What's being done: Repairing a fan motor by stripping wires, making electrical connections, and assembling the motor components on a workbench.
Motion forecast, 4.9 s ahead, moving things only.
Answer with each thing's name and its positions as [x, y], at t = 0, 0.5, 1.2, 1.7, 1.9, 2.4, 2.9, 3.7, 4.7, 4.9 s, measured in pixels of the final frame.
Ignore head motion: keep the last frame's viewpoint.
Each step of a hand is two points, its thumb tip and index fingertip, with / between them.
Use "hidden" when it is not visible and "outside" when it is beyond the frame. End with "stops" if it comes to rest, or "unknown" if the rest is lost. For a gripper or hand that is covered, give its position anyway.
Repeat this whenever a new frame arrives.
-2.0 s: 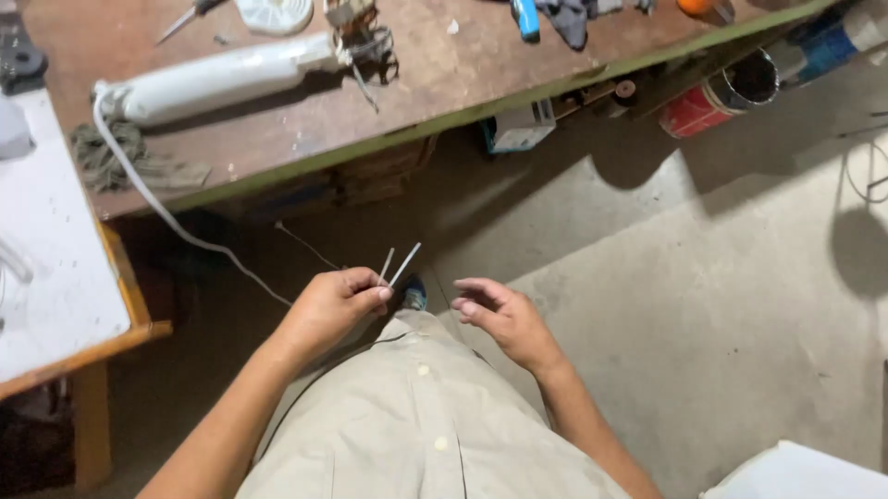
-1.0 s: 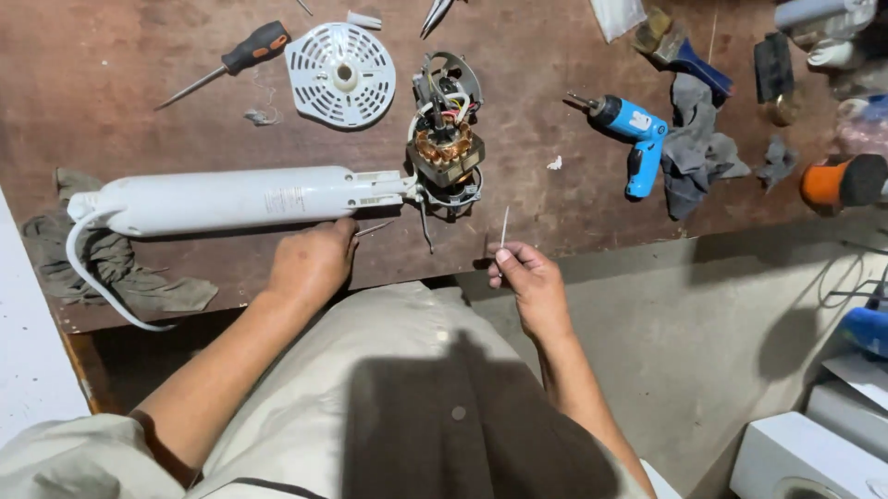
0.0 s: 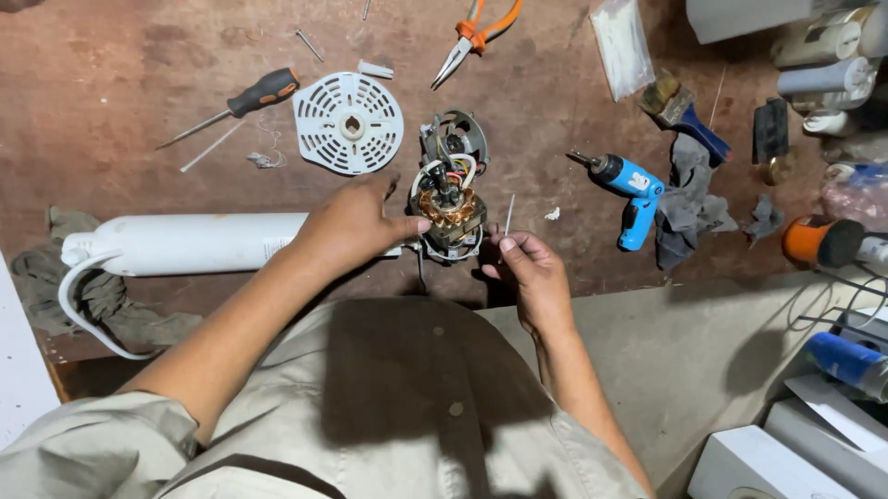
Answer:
white cable tie: [509, 218] [492, 187] [495, 206] [497, 219] [498, 224] [455, 275] [467, 242] [478, 286] [499, 234] [496, 225]
fan motor with copper windings: [450, 211] [440, 208] [436, 225] [450, 262] [449, 256] [446, 242] [447, 243] [458, 250] [458, 225] [458, 225]
white fan stand column: [222, 243] [233, 239] [226, 284] [229, 303] [224, 305] [214, 300] [222, 305] stops
left hand: [426, 221]/[395, 178] [467, 243]/[439, 204] [463, 275]/[425, 224] [466, 301]/[438, 245] [459, 292]/[439, 249] [454, 276]/[435, 246] [470, 295]/[434, 265] [469, 296]/[432, 243] [461, 253]/[451, 241] [462, 255]/[452, 242]
right hand: [504, 237]/[498, 237] [488, 209]/[482, 212] [468, 200]/[465, 203] [465, 236]/[462, 236] [500, 242]/[495, 246] [466, 280]/[463, 269] [471, 248]/[467, 243] [476, 288]/[471, 279] [515, 245]/[516, 262] [513, 237]/[512, 244]

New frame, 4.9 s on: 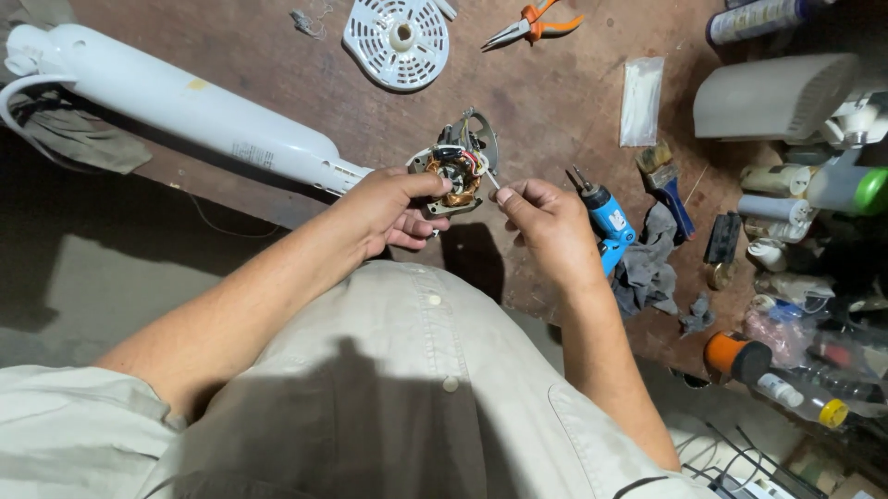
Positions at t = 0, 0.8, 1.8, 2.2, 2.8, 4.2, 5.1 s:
white cable tie: [491, 177] [478, 223] [435, 238] [426, 243] [432, 226] [426, 244] [420, 257]
fan motor with copper windings: [450, 179] [425, 234] [413, 265] [413, 268] [421, 257] [416, 272] [431, 258]
white fan stand column: [197, 108] [194, 118] [201, 133] [208, 142] [217, 146] [225, 160] [230, 161]
left hand: [449, 190]/[440, 188] [409, 251]/[415, 208] [381, 292]/[422, 243] [396, 289]/[421, 243] [407, 282]/[416, 226] [404, 292]/[415, 233] [421, 277]/[414, 220]
right hand: [502, 193]/[498, 204] [500, 230]/[498, 225] [454, 223]/[461, 222] [440, 227]/[452, 223] [435, 221]/[435, 215] [434, 232]/[449, 229] [426, 239]/[431, 234]

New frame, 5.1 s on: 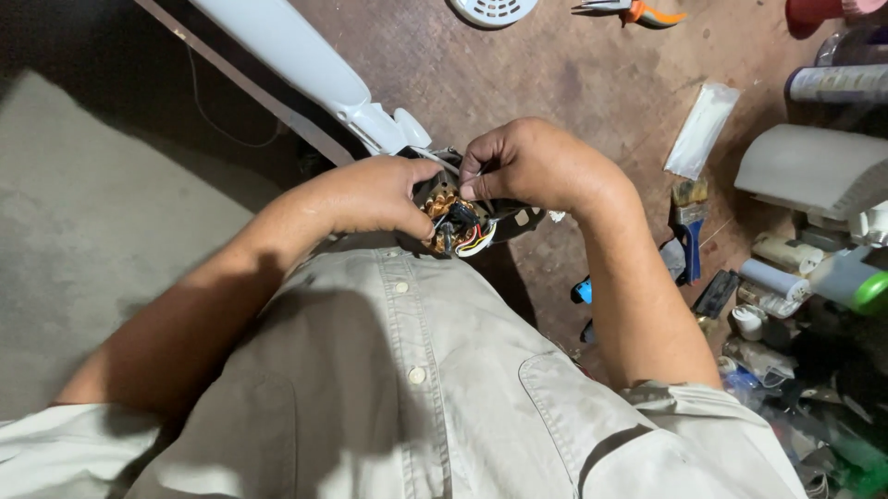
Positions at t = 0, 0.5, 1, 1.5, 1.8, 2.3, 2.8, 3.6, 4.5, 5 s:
white cable tie: [447, 212] [458, 196] [461, 195] [461, 192] [462, 183] [465, 181] [468, 181] [473, 182] [472, 187] [465, 193]
fan motor with copper windings: [452, 219] [455, 215] [456, 213] [461, 208] [461, 201] [469, 196] [474, 191] [475, 193] [458, 205] [456, 200]
white fan stand column: [264, 25] [248, 8] [249, 8] outside outside outside outside outside outside outside
left hand: [438, 236]/[445, 172] [441, 234]/[445, 175] [444, 234]/[447, 174] [448, 227]/[451, 177] [447, 219]/[452, 173] [459, 212]/[455, 171] [459, 208]/[457, 168] [474, 188]/[461, 168] [459, 213]/[459, 181] [452, 205]/[445, 193]
right hand: [460, 195]/[467, 192] [478, 171]/[477, 164] [487, 173]/[480, 160] [521, 177]/[519, 156] [549, 234]/[553, 217] [448, 251]/[470, 232] [452, 226]/[458, 213] [458, 222]/[468, 224] [489, 207]/[490, 207] [482, 204]/[487, 204]

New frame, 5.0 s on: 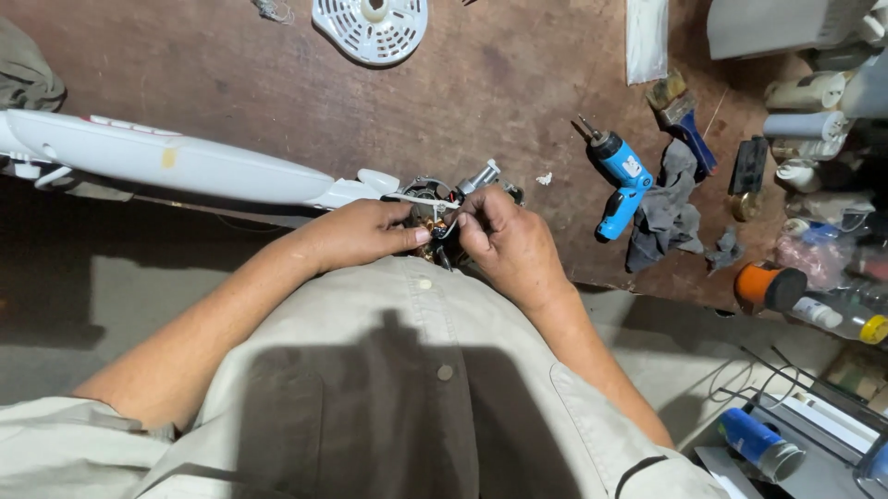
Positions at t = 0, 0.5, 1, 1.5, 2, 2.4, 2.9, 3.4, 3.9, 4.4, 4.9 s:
left hand: [434, 237]/[430, 221] [432, 219]/[435, 209] [445, 231]/[444, 220] [441, 214]/[441, 209] [442, 212]/[448, 204] [449, 218]/[457, 208] [449, 218]/[450, 213] [452, 216]/[445, 217] [446, 205]/[434, 210] [447, 203]/[432, 203] [446, 201]/[433, 201]
right hand: [462, 219]/[467, 216] [460, 223]/[463, 218] [447, 213]/[451, 206] [440, 230]/[451, 224] [449, 231]/[460, 232] [450, 239]/[458, 239] [452, 235]/[460, 235] [446, 233]/[461, 234] [448, 229]/[457, 227] [447, 214]/[445, 208] [448, 208]/[445, 203]

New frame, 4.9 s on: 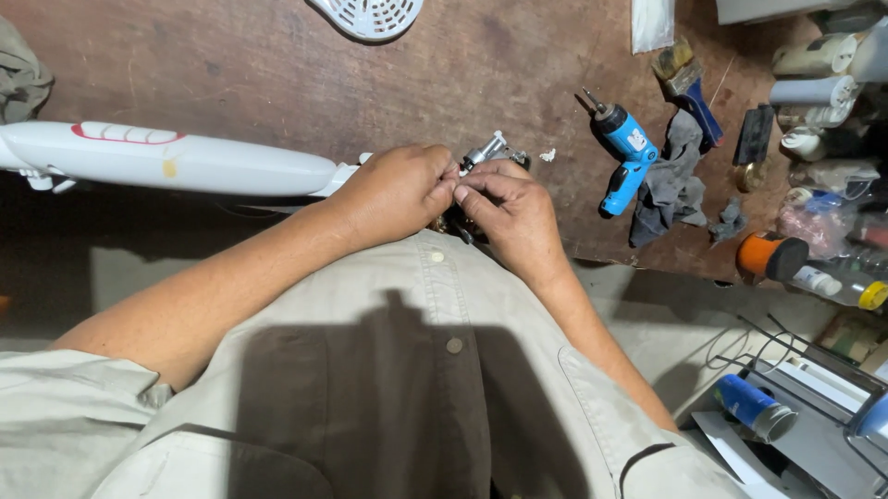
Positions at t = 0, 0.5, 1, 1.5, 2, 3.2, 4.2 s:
white cable tie: hidden hidden hidden [456, 182] [452, 200] [445, 200] [444, 191]
left hand: [454, 184]/[440, 185] [455, 172]/[439, 170] [457, 185]/[446, 183] [451, 174]/[436, 175] [451, 177]/[438, 178] [436, 206]/[440, 197] [437, 217]/[438, 201]
right hand: [457, 192]/[453, 186] [462, 200]/[459, 191] [460, 193]/[458, 184] [454, 196]/[455, 192] [459, 198]/[464, 194] [441, 190]/[448, 189] [442, 179]/[447, 179]

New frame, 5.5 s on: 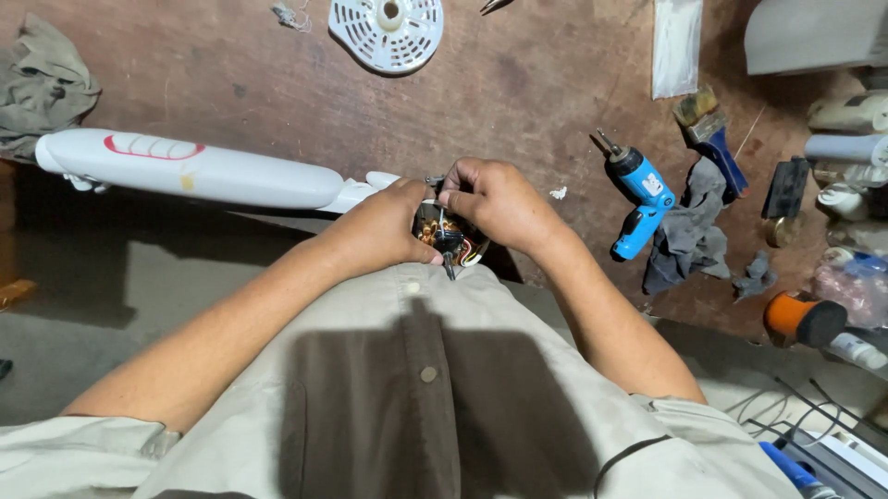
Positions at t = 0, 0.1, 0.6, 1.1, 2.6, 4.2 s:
white cable tie: [444, 211] [444, 206] [448, 194] [452, 183] hidden hidden
fan motor with copper windings: [447, 229] [448, 224] [443, 184] [446, 182] stops
white fan stand column: [197, 171] [197, 168] [210, 161] [214, 161] stops
left hand: [438, 260]/[432, 200] [443, 255]/[435, 191] [435, 209]/[441, 161] [427, 219]/[435, 163] [286, 325]/[290, 311] [312, 237]/[326, 219]
right hand: [443, 201]/[450, 199] [444, 195]/[453, 193] [451, 187]/[460, 180] [475, 185]/[479, 178] [479, 344]/[482, 334] [577, 345]/[557, 337]

